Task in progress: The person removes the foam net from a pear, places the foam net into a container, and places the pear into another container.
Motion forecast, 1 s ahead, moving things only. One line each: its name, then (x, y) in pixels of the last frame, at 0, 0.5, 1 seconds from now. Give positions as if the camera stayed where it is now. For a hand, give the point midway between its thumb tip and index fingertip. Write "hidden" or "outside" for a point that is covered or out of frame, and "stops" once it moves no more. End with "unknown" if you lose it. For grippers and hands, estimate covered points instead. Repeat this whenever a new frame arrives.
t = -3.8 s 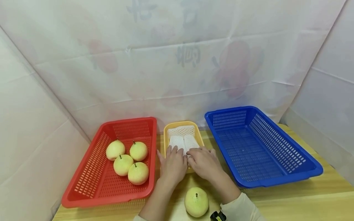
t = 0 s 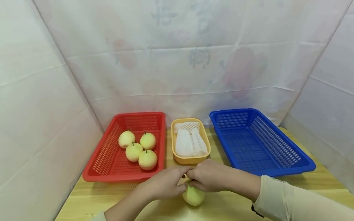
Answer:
yellow pear: (194, 193) (175, 165) (134, 152)
left hand: (193, 184) (183, 165) (140, 152)
right hand: (196, 185) (177, 160) (144, 154)

